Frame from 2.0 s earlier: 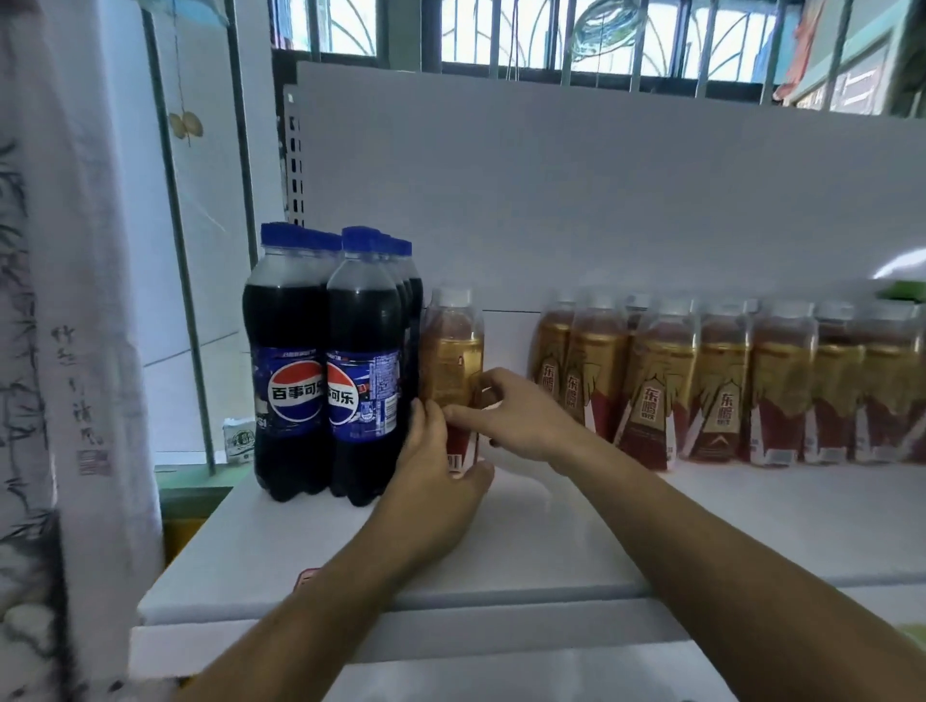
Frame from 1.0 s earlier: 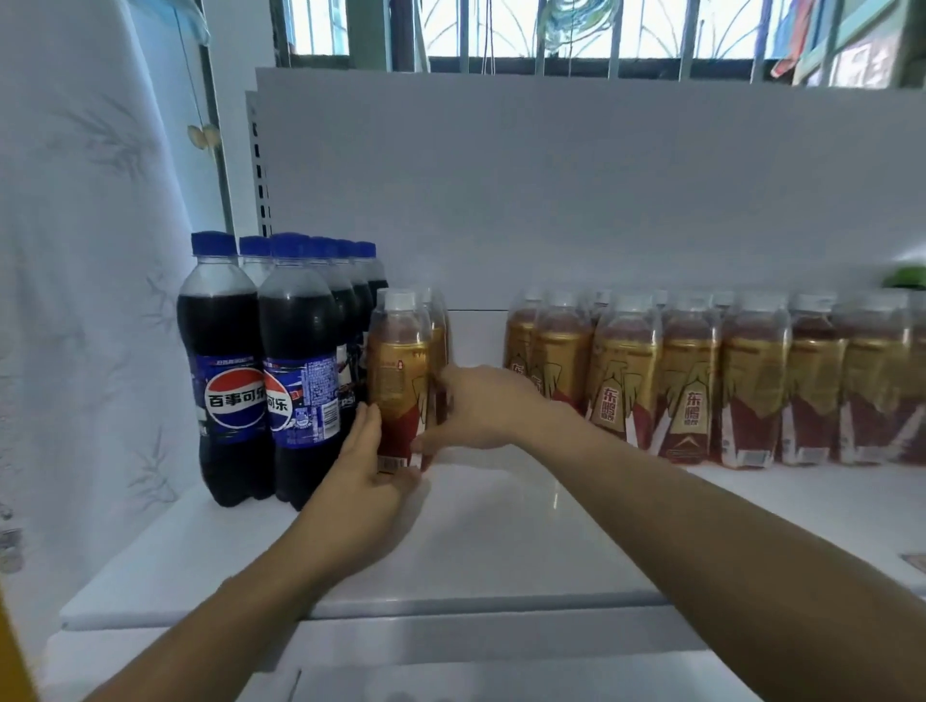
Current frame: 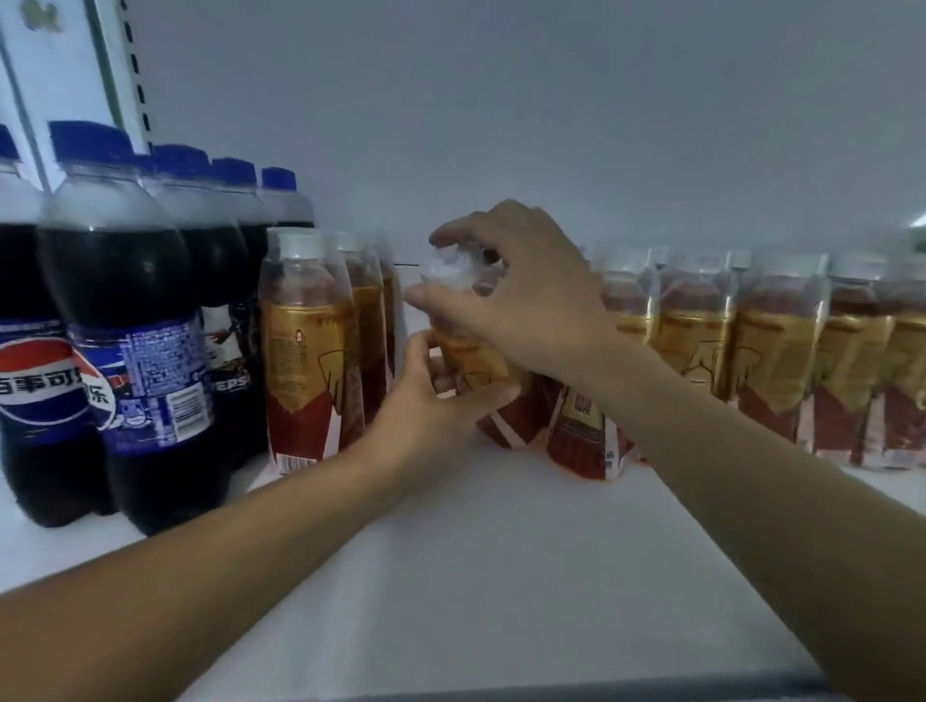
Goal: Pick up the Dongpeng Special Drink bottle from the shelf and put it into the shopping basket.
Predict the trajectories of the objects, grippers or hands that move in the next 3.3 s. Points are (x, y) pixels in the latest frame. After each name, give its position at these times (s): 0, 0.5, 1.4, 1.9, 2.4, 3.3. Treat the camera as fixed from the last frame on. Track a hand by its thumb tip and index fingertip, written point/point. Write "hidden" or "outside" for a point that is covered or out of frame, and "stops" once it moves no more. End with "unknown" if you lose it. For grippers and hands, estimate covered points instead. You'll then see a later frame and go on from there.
gold and red Dongpeng drink bottle: (485, 355) (469, 337) (481, 296) (513, 295) (509, 294) (511, 307)
left hand: (523, 384)/(471, 332) (466, 326)/(471, 319) (442, 321)/(488, 318) (493, 353)/(503, 347) (449, 323)/(530, 365) (471, 331)/(526, 352)
right hand: (405, 286)/(426, 235) (486, 248)/(515, 217) (538, 204)/(485, 229) (523, 215)/(517, 221) (526, 215)/(533, 209) (509, 227)/(533, 199)

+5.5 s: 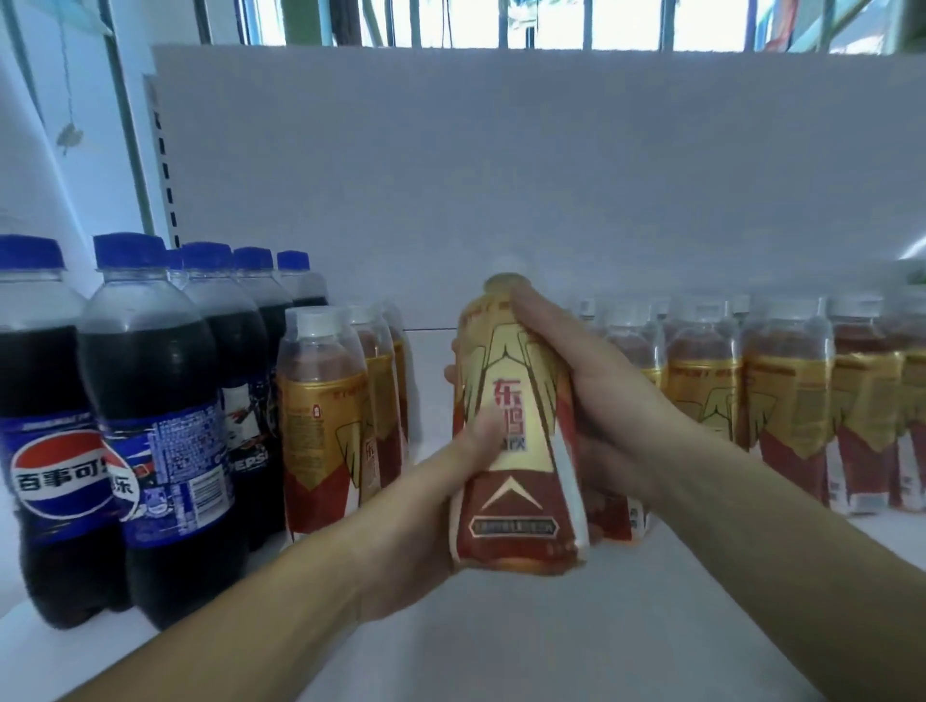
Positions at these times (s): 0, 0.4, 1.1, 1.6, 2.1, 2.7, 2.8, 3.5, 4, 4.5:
gold and red Dongpeng drink bottle: (514, 423) (484, 399) (424, 454) (410, 415) (404, 391) (410, 390) (411, 384) stops
gold and red Dongpeng drink bottle: hidden hidden (469, 389) (469, 389) (469, 389) (469, 389) (469, 389) (475, 402) (428, 423) (479, 484)
left hand: (526, 452)/(546, 406) (544, 500)/(525, 396) (376, 427)/(308, 285) (371, 432)/(283, 307) (374, 435)/(291, 312) (374, 433)/(297, 312) (374, 433)/(297, 315) (378, 447)/(345, 325) (484, 461)/(395, 345) (537, 470)/(518, 420)
right hand: (496, 296)/(461, 345) (477, 427)/(459, 316) (422, 458)/(469, 356) (413, 442)/(441, 401) (406, 416)/(438, 419) (401, 454)/(403, 424) (401, 450)/(399, 423) (464, 315)/(497, 286) (423, 306)/(462, 282) (442, 298)/(452, 304)

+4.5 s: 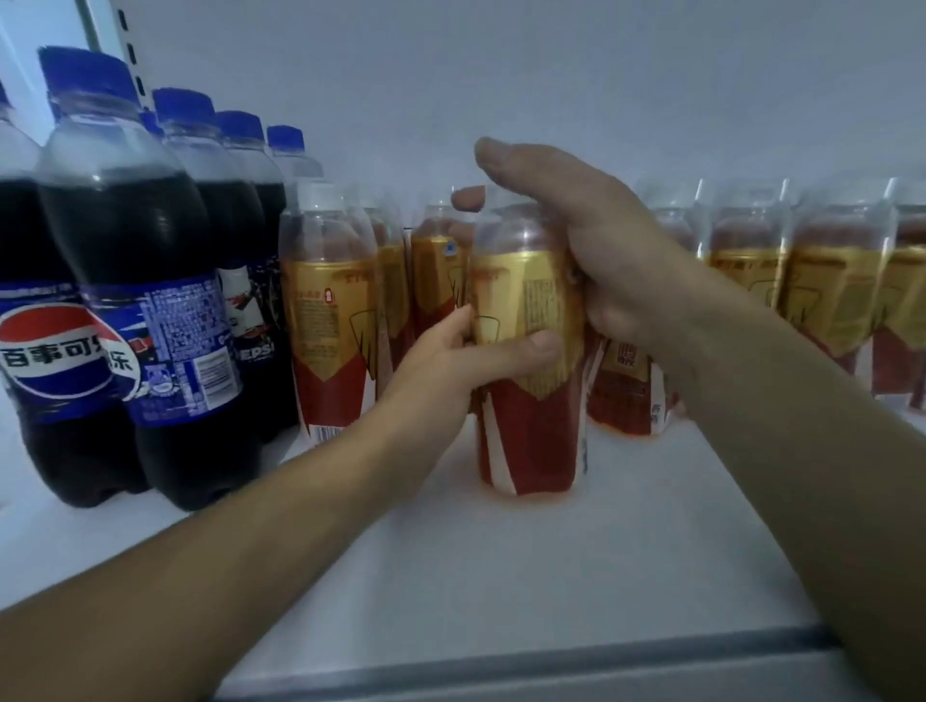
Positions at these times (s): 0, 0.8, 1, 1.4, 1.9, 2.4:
gold and red Dongpeng drink bottle: (528, 347) (539, 249) (531, 256) (528, 266) (518, 251) (519, 259)
left hand: (568, 359)/(544, 314) (525, 244)/(549, 271) (481, 256)/(571, 300) (487, 249)/(541, 282) (456, 249)/(539, 299) (460, 266)/(561, 321)
right hand: (470, 162)/(477, 177) (537, 94)/(514, 152) (535, 96)/(478, 173) (520, 120)/(503, 160) (523, 112)/(493, 162) (528, 105)/(475, 175)

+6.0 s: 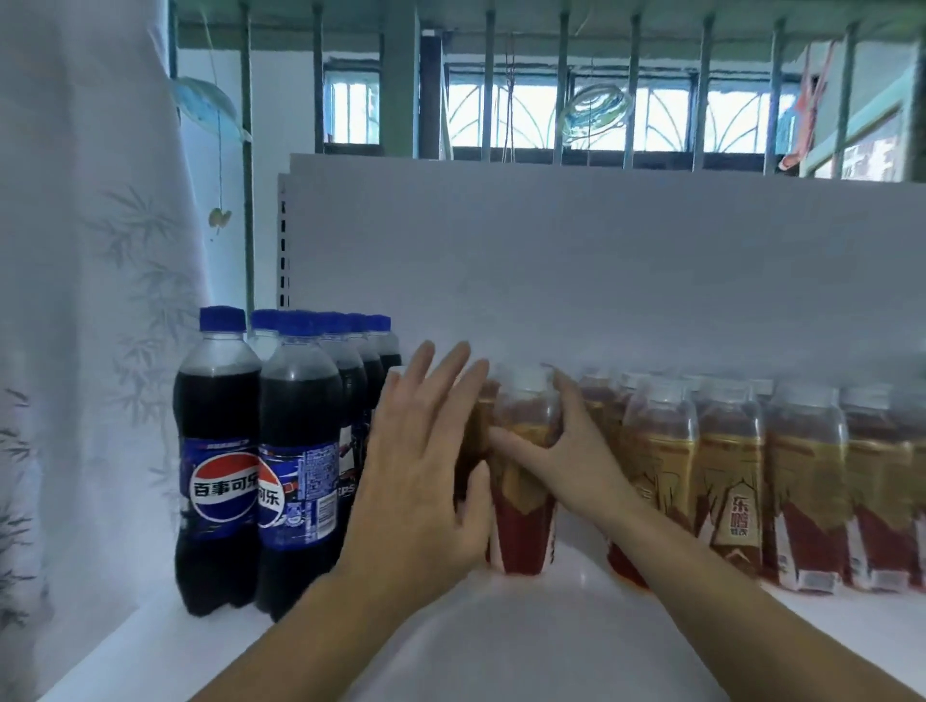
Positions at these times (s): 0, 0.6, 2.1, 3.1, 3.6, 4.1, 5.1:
gold and red Dongpeng drink bottle: (524, 470) (502, 467) (504, 446) stops
gold and red Dongpeng drink bottle: (654, 478) (654, 478) (640, 479) (609, 466) (615, 485) (596, 466) (607, 465)
left hand: (487, 459)/(473, 351) (445, 480)/(410, 374) (673, 555)/(643, 489) (612, 485)/(634, 486) (578, 455)/(630, 490) (582, 448)/(634, 483) (571, 436)/(635, 472)
right hand: (485, 429)/(536, 361) (494, 496)/(513, 471) (636, 416)/(646, 384) (643, 409)/(592, 405) (635, 413)/(590, 422) (633, 405)/(598, 403) (617, 415)/(623, 387)

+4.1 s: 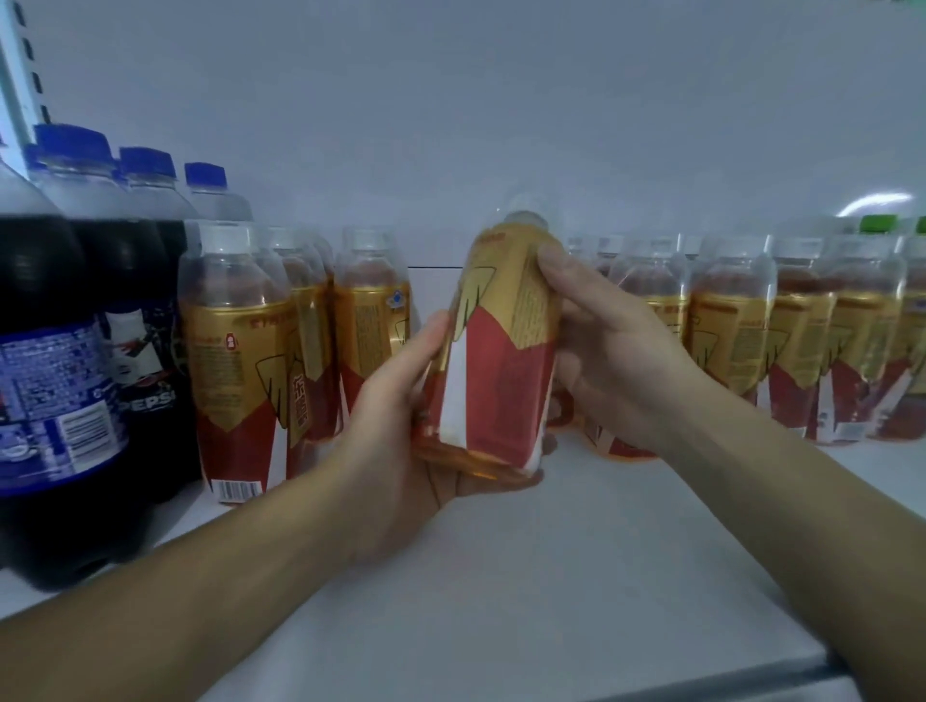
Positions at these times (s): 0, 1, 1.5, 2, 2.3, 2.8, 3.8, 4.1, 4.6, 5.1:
gold and red Dongpeng drink bottle: (496, 344) (508, 342) (517, 357) (498, 338) (462, 337) (486, 340) (473, 351) (483, 361) (441, 368) (351, 368)
left hand: (468, 316)/(539, 359) (455, 303)/(538, 344) (465, 299)/(554, 342) (445, 293)/(514, 319) (437, 326)/(504, 352) (445, 323)/(534, 370) (499, 397)/(472, 306) (435, 322)/(413, 181) (335, 312)/(311, 199) (329, 317)/(330, 241)
right hand: (538, 258)/(501, 268) (514, 267)/(529, 241) (508, 272)/(550, 225) (466, 235)/(505, 219) (457, 233)/(436, 274) (478, 245)/(447, 286) (449, 357)/(486, 245) (459, 326)/(477, 256) (414, 385)/(441, 313) (344, 398)/(366, 354)

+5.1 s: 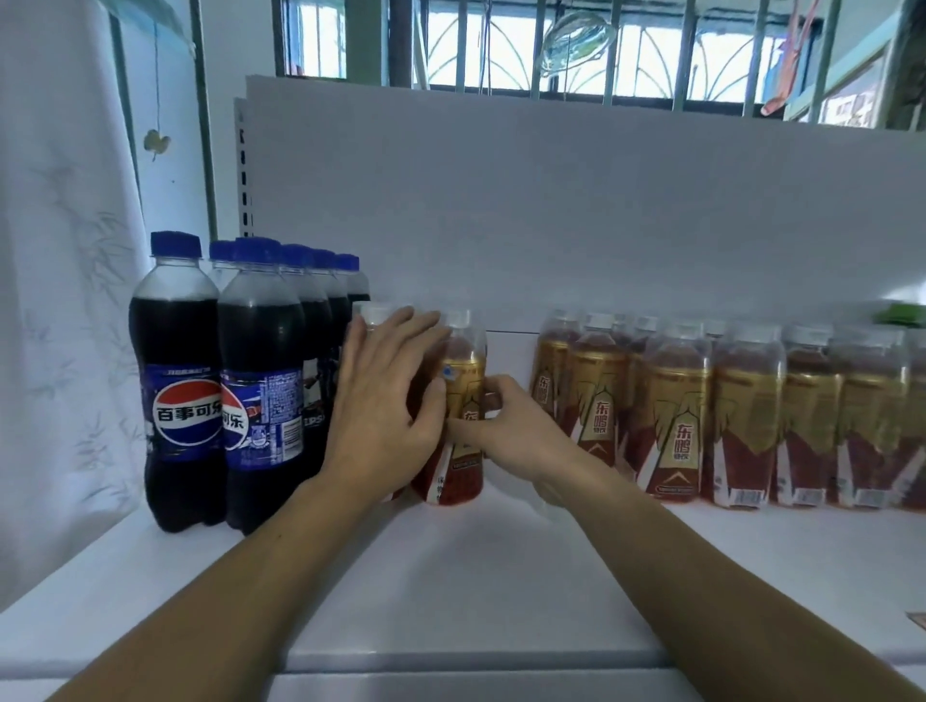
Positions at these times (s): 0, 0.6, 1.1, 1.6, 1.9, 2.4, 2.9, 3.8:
gold and red Dongpeng drink bottle: (595, 394) (610, 401) (607, 387) (600, 394) (623, 418) (612, 418) (608, 359) (602, 379)
left hand: (443, 372)/(445, 321) (515, 423)/(521, 379) (613, 427)/(571, 383) (598, 386)/(572, 371) (635, 403)/(627, 413) (641, 437)/(598, 383) (595, 407)/(598, 390) (568, 380)/(613, 404)
right hand: (443, 429)/(464, 399) (540, 349)/(548, 312) (569, 333)/(577, 313) (593, 336)/(604, 292) (613, 316)/(622, 299) (590, 329)/(581, 338) (639, 260)/(592, 270) (637, 283)/(618, 294)

